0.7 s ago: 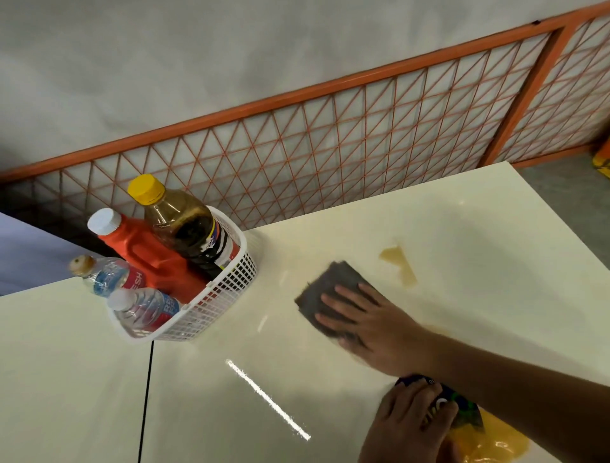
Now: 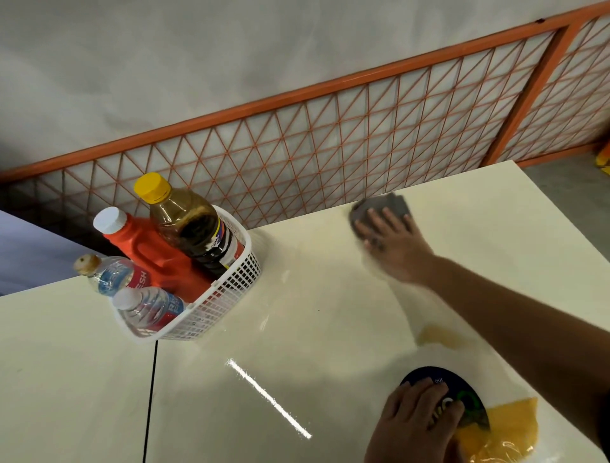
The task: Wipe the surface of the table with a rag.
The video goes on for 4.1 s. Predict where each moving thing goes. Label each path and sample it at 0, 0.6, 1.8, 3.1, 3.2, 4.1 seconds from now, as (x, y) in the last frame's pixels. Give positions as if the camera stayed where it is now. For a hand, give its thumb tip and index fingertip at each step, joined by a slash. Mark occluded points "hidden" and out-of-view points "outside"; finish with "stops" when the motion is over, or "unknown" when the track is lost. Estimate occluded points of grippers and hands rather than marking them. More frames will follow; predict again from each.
folded gray rag: (379, 216) (549, 246) (502, 193) outside outside outside
left hand: (438, 411)/(438, 391) (461, 458)/(463, 416) outside/(471, 425) (459, 452)/(458, 408) (454, 443)/(451, 402) outside
right hand: (368, 239)/(360, 228) (535, 270)/(527, 240) (470, 208)/(472, 188) (583, 314)/(574, 283) outside/(606, 340) outside

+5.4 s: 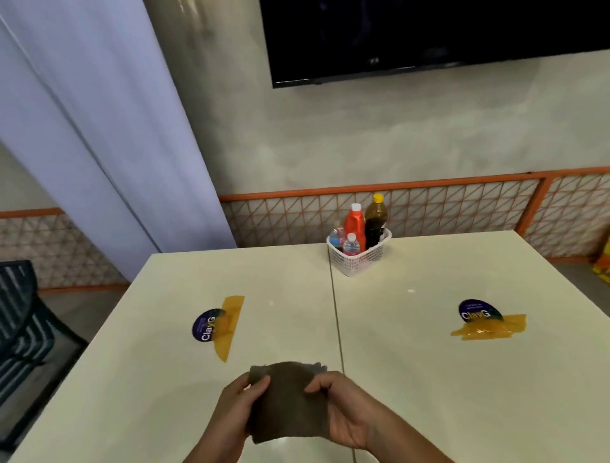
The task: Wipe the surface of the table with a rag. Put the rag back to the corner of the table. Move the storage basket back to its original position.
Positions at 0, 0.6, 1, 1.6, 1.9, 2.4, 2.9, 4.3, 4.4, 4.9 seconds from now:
folded gray rag: (288, 401) (167, 406) (115, 390) (76, 433) (75, 429) (51, 433) hidden hidden hidden hidden
white plastic basket of bottles: (358, 251) (358, 251) (358, 251) (358, 251) (358, 251) (358, 251) (358, 251) (330, 249) stops
left hand: (273, 381)/(280, 375) (142, 424)/(142, 417) (87, 413)/(93, 408) (41, 459)/(43, 456) (85, 444)/(78, 429) (110, 408)/(102, 398) (280, 308)/(282, 313) (303, 243)/(304, 250) (297, 241)/(298, 247) (301, 246)/(298, 246)
right hand: (307, 397)/(280, 384) (185, 400)/(183, 398) (139, 393)/(134, 391) (127, 451)/(131, 450) (193, 404)/(192, 406) (278, 344)/(274, 344) (362, 272)/(362, 276) (342, 256)/(343, 256) (347, 258)/(350, 257) (346, 246)/(351, 240)

